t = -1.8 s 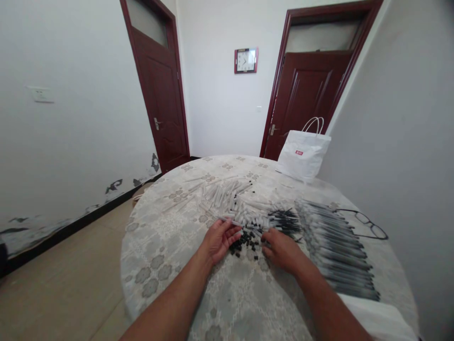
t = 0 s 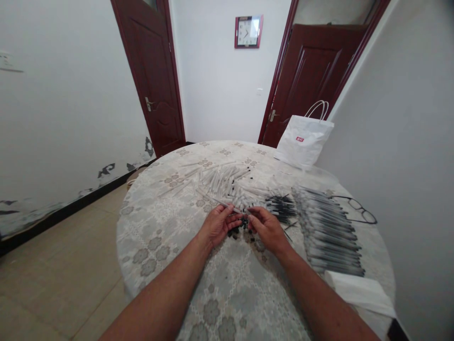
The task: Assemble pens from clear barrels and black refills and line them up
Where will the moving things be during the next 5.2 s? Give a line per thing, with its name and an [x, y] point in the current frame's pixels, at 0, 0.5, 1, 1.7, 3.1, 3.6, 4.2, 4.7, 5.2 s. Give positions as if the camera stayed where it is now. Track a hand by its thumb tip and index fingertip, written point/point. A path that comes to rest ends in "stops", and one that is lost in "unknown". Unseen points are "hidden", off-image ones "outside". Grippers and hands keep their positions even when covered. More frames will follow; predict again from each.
left hand: [234, 206]/[232, 208] [231, 205]/[229, 207] [233, 206]/[230, 208] [236, 210]/[234, 208] [239, 213]/[237, 209] [240, 214]/[238, 211] [240, 214]/[238, 211] [241, 215]/[240, 213] [235, 210]/[234, 208]
right hand: [249, 217]/[246, 212] [261, 219]/[258, 214] [256, 229]/[256, 229] [247, 217]/[246, 216] [247, 218]/[246, 216] [248, 218]/[246, 216] [251, 216]/[248, 217] [250, 218]/[249, 222] [253, 216]/[252, 220]

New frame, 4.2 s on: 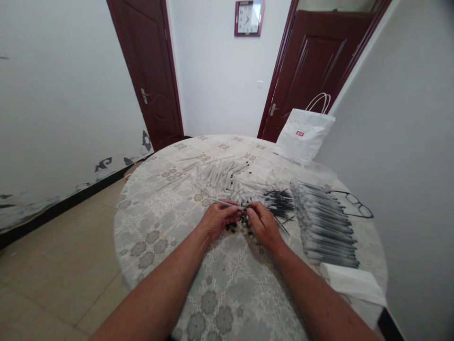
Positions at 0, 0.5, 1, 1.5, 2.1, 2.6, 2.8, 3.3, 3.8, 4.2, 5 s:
clear pen with black refill: [233, 206] [233, 206] [235, 205] [240, 206] [240, 204] [241, 205] [240, 206] [236, 203] [238, 203] [269, 199] [270, 199]
left hand: [238, 208]/[236, 205] [239, 210]/[238, 207] [233, 204]/[232, 202] [233, 203]/[231, 202] [232, 203]/[231, 201] [233, 203]/[232, 202] [233, 204]/[232, 202] [234, 203]/[233, 202] [234, 203]/[233, 202] [224, 198]/[223, 197] [233, 214]/[238, 210]
right hand: [249, 211]/[246, 212] [248, 212]/[247, 217] [251, 210]/[250, 215] [253, 210]/[252, 209] [254, 210]/[252, 207] [255, 209]/[252, 213] [253, 210]/[252, 214] [254, 208]/[252, 217] [257, 205]/[253, 215] [267, 201]/[263, 200] [268, 202]/[264, 199]

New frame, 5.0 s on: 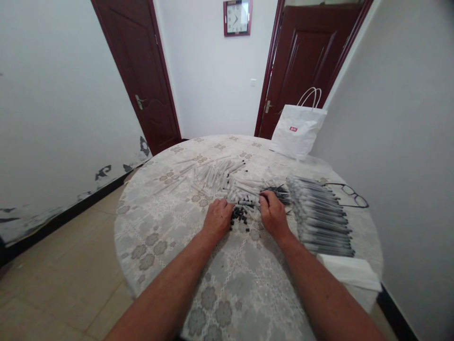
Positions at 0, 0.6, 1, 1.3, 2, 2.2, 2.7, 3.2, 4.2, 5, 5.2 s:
clear pen with black refill: [264, 195] [239, 199] [235, 201] [236, 201] [232, 203] [235, 202] [236, 204] [306, 182] hidden hidden hidden
left hand: [230, 212]/[234, 209] [216, 195]/[215, 193] [214, 194]/[212, 193] [218, 195]/[214, 194] [219, 196]/[216, 195] [219, 195]/[217, 195] [230, 201]/[229, 200] [225, 196]/[224, 199] [218, 194]/[219, 196] [220, 198]/[221, 198] [220, 199]/[221, 199]
right hand: [262, 198]/[259, 196] [254, 204]/[251, 202] [251, 206]/[248, 204] [250, 206]/[247, 204] [245, 210]/[241, 206] [244, 208]/[242, 207] [243, 211]/[241, 209] [306, 187]/[302, 187] [282, 198]/[278, 197] [264, 204]/[261, 202] [265, 202]/[261, 199]

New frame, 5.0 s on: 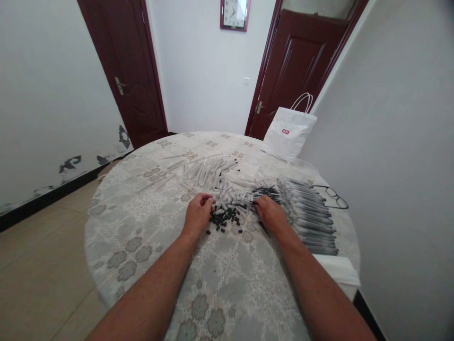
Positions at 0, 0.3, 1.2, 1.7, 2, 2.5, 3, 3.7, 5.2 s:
clear pen barrel: hidden hidden hidden hidden hidden hidden hidden [211, 184] [224, 202]
left hand: [213, 199]/[214, 198] [214, 200]/[214, 199] [218, 211]/[220, 209] [217, 208]/[223, 205] [218, 210]/[221, 206] [219, 207]/[218, 200] [220, 203]/[218, 201] [214, 190]/[212, 190] [227, 203]/[224, 202]
right hand: [257, 205]/[254, 203] [258, 203]/[255, 200] [252, 204]/[249, 200] [254, 205]/[250, 194] [252, 205]/[250, 200] [252, 206]/[249, 202] [251, 206]/[248, 203] [250, 207]/[246, 202] [251, 201]/[250, 199]

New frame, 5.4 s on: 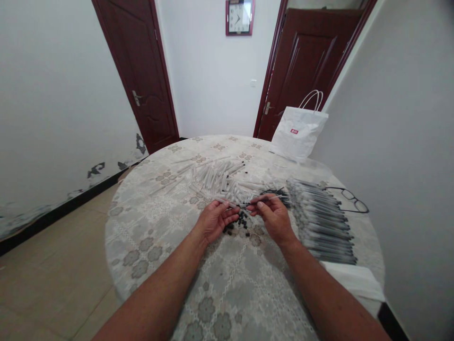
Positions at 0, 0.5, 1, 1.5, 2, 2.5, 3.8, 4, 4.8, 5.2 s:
clear pen barrel: [228, 204] [227, 205] [228, 205] [229, 204] [234, 212] [232, 204] [224, 202] stops
black pen refill: [253, 202] [251, 204] [252, 206] [244, 205] hidden hidden hidden hidden hidden hidden
left hand: [231, 204]/[227, 204] [230, 204]/[227, 203] [229, 204]/[227, 202] [233, 205]/[229, 204] [248, 217]/[247, 215] [229, 204]/[230, 204] [227, 202]/[224, 203] stops
right hand: [259, 203]/[258, 202] [254, 206]/[254, 204] [251, 209]/[251, 206] [254, 205]/[252, 198] [252, 208]/[244, 195] [251, 208]/[247, 197] [272, 220]/[269, 218] [269, 221]/[267, 220] [264, 213]/[263, 214] [262, 215]/[262, 213]

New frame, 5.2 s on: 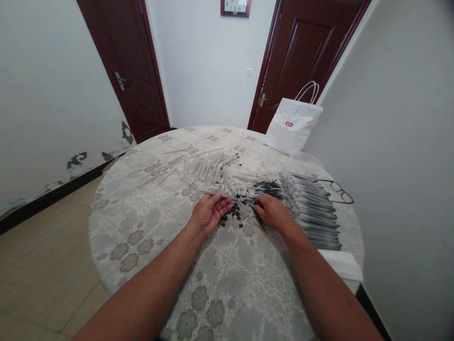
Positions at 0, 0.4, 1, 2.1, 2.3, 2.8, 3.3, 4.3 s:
left hand: [222, 195]/[219, 195] [222, 194]/[219, 196] [220, 193]/[217, 195] [219, 192]/[216, 193] [226, 195]/[224, 196] [225, 195]/[223, 195] [227, 197]/[225, 195] [232, 200]/[228, 199]
right hand: [256, 206]/[255, 205] [256, 206]/[255, 205] [251, 207]/[249, 206] [241, 206]/[240, 204] [239, 203]/[238, 201] [242, 202]/[242, 200] [240, 203]/[237, 198] [241, 203]/[239, 205]

